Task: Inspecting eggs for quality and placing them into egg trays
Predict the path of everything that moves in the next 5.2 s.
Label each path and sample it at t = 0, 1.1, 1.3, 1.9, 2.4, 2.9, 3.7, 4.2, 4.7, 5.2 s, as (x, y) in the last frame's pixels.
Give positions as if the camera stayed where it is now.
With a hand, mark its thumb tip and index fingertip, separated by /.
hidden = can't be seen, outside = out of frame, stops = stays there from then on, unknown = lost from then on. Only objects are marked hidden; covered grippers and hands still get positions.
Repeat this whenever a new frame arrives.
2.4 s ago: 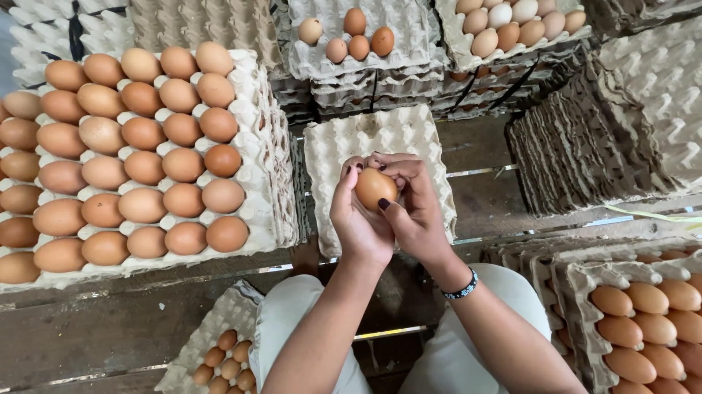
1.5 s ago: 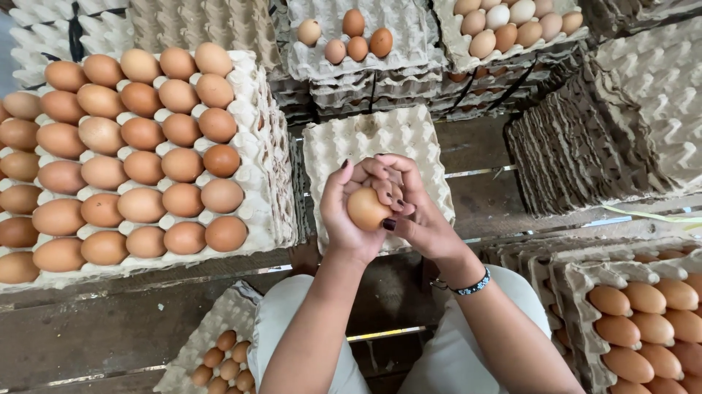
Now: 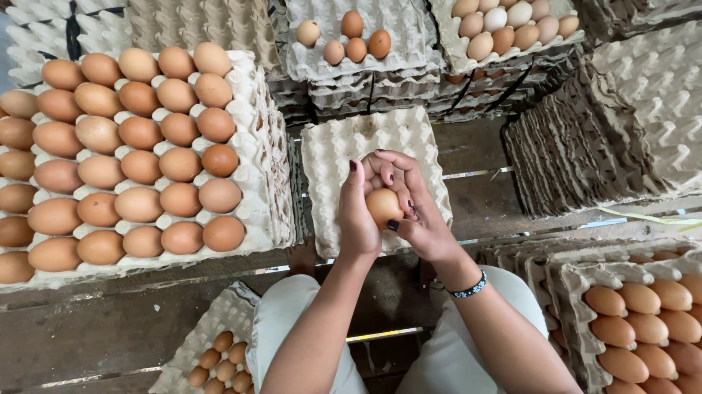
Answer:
brown egg: (383, 207) (384, 180) (394, 178) (401, 178) (392, 187) (385, 188) (388, 194) (387, 183) (404, 193) (383, 192)
left hand: (352, 160)/(387, 181) (348, 153)/(374, 158) (370, 158)/(390, 144) (391, 165)/(394, 152) (370, 157)/(384, 163) (358, 156)/(379, 161) (370, 156)/(387, 163) (339, 175)/(369, 156) (443, 204)/(392, 170) (406, 175)/(411, 185)
right hand: (396, 226)/(380, 155) (378, 207)/(380, 151) (384, 198)/(396, 153) (412, 184)/(406, 161) (379, 201)/(381, 169) (390, 205)/(379, 165) (387, 206)/(387, 176) (387, 200)/(407, 155) (429, 162)/(422, 159) (419, 173)/(392, 157)

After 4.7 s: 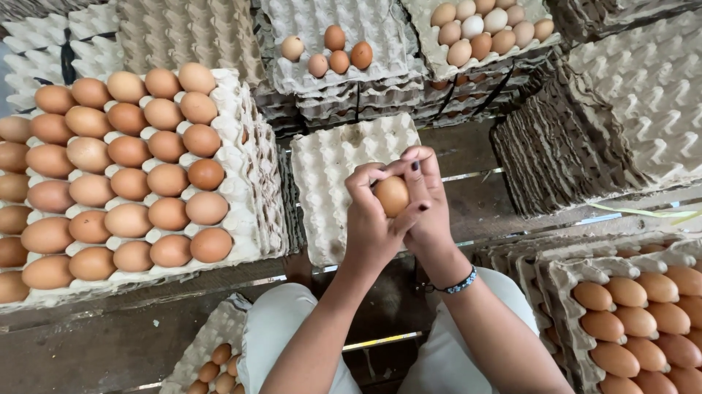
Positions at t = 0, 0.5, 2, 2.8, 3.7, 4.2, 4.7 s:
brown egg: (391, 196) (371, 197) outside outside outside outside outside
empty cardboard egg tray with a stain: (362, 184) (362, 184) (362, 184) (362, 184) (362, 184) (372, 185) (384, 166)
left hand: (427, 205)/(378, 174) (390, 179)/(397, 188) (480, 262)/(486, 257) (485, 273)/(486, 268) (405, 251)/(413, 206) (395, 232)/(408, 220) (401, 223)/(414, 207)
right hand: (413, 165)/(407, 162) (405, 177)/(379, 162) outside outside outside outside (653, 224)/(666, 204)

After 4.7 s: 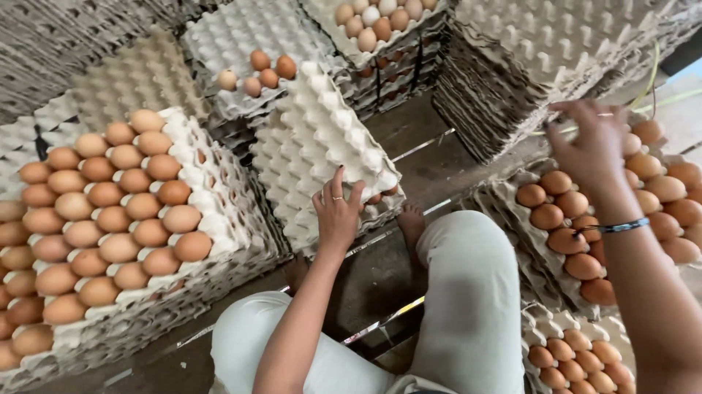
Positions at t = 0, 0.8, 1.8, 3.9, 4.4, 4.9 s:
empty cardboard egg tray with a stain: (324, 155) (392, 125) (535, 123) outside (683, 207) (683, 207)
left hand: (357, 201)/(361, 183) (398, 223)/(402, 222) (351, 242)/(345, 239) (429, 14)/(447, 19) unknown
right hand: (552, 131)/(554, 111) (436, 193)/(440, 175) (549, 182)/(543, 162) outside outside (664, 116)/(699, 92)

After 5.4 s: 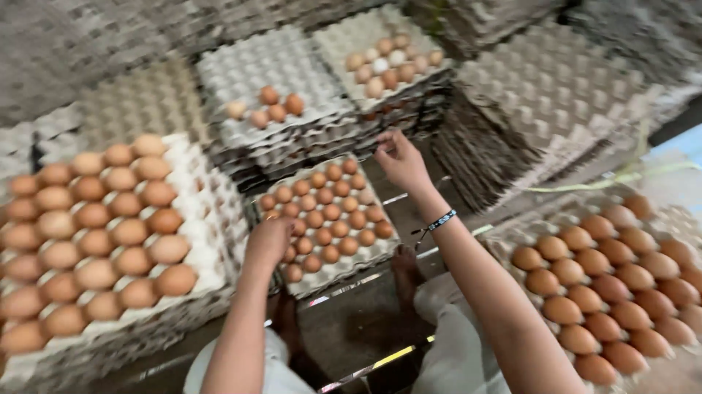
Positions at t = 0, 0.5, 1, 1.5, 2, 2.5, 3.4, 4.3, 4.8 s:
brown egg: (366, 236) (366, 236) (366, 236) (366, 236) (366, 236) (359, 228) (341, 205) (310, 210) (276, 214)
left hand: (289, 224)/(295, 235) (275, 210)/(275, 225) (258, 223)/(246, 212) (261, 219)/(238, 197) (263, 218)/(249, 201) (281, 223)/(274, 212) (295, 202)/(302, 193) (326, 212)/(305, 191) (254, 199)/(260, 193)
right hand: (378, 156)/(380, 143) (336, 215)/(341, 213) (357, 207)/(359, 198) (347, 198)/(347, 184) (338, 203)/(346, 197) (368, 235)/(359, 232) (345, 179)/(333, 189) (321, 193)/(311, 170) (276, 223)/(277, 198)

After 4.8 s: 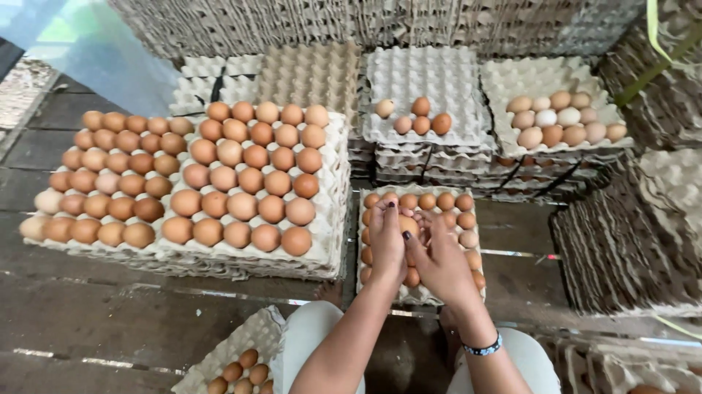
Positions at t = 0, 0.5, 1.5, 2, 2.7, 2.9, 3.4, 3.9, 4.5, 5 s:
brown egg: (407, 228) (415, 232) (435, 230) (446, 229) (423, 234) (419, 241) (442, 241) (446, 252) (447, 257) (448, 259)
left hand: (392, 206)/(399, 202) (382, 199)/(389, 189) (419, 202)/(434, 196) (454, 220)/(458, 204) (394, 200)/(409, 227) (377, 206)/(385, 218) (405, 227)/(407, 215) (411, 237)/(428, 233) (434, 232)/(460, 245) (442, 234)/(461, 245)
right hand: (408, 236)/(415, 213) (403, 236)/(407, 216) (418, 224)/(412, 222) (451, 221)/(435, 226) (422, 230)/(425, 223) (402, 242)/(417, 223) (459, 228)/(452, 213) (471, 217)/(443, 211) (455, 220)/(442, 218) (455, 223)/(444, 228)

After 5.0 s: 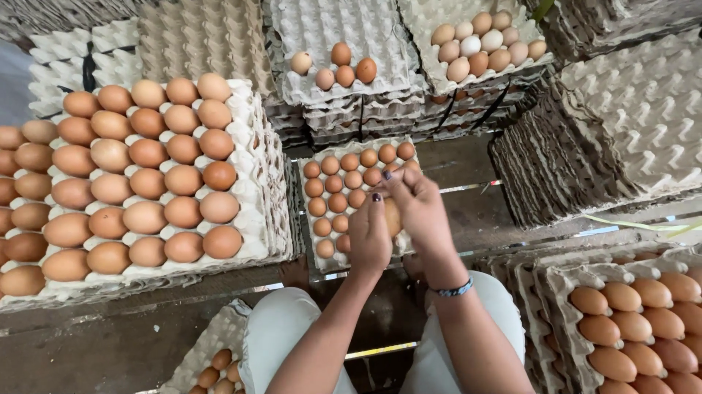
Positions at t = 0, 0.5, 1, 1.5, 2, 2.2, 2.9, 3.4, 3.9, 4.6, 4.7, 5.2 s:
brown egg: (389, 217) (373, 215) (369, 207) (400, 195) (376, 201) (366, 203) (353, 211) (409, 203) (568, 375) outside outside outside
left hand: (378, 190)/(402, 196) (365, 183)/(372, 191) (363, 195)/(352, 179) (376, 186)/(385, 182) (381, 188)/(395, 194) (366, 182)/(372, 186) (316, 180)/(322, 171) (369, 177)/(363, 171) (566, 354)/(582, 351) outside outside outside
right hand: (391, 174)/(380, 182) (444, 182)/(446, 152) (354, 235)/(368, 188) (384, 189)/(377, 179) (379, 186)/(368, 178) (373, 189)/(368, 182) (342, 220)/(348, 179) (391, 214)/(403, 188) (552, 376)/(614, 369) outside outside outside

